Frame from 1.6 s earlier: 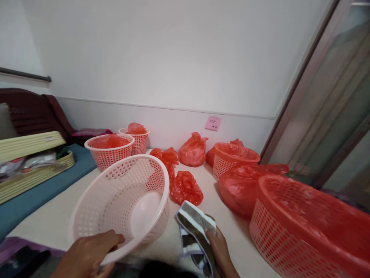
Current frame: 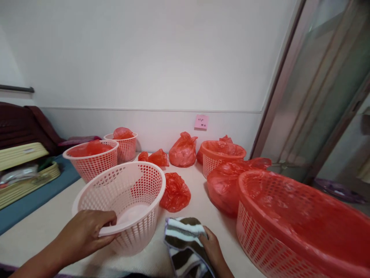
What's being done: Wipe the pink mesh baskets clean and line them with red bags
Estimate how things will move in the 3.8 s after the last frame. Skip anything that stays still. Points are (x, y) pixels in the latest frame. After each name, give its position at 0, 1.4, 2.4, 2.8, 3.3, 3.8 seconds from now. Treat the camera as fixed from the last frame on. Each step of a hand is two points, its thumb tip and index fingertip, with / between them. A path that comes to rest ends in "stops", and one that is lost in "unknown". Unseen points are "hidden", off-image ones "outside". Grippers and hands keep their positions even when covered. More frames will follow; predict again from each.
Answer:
empty pale pink mesh basket: (123, 205) (123, 204) (115, 205) (82, 214) (74, 216) (74, 216)
striped cleaning cloth: (186, 246) (198, 245) (165, 255) stops
crumpled red plastic bag: (175, 192) (175, 192) (191, 189) (163, 183) (159, 187) (165, 187)
left hand: (116, 231)/(111, 233) (117, 232)/(114, 230) (120, 236)/(117, 227) (113, 229)/(114, 219) (110, 204)/(113, 206) (119, 237)/(125, 240)
right hand: (198, 232)/(195, 229) (211, 230)/(210, 220) (190, 185)/(192, 191) (133, 226)/(128, 233) (124, 235)/(122, 242) unknown

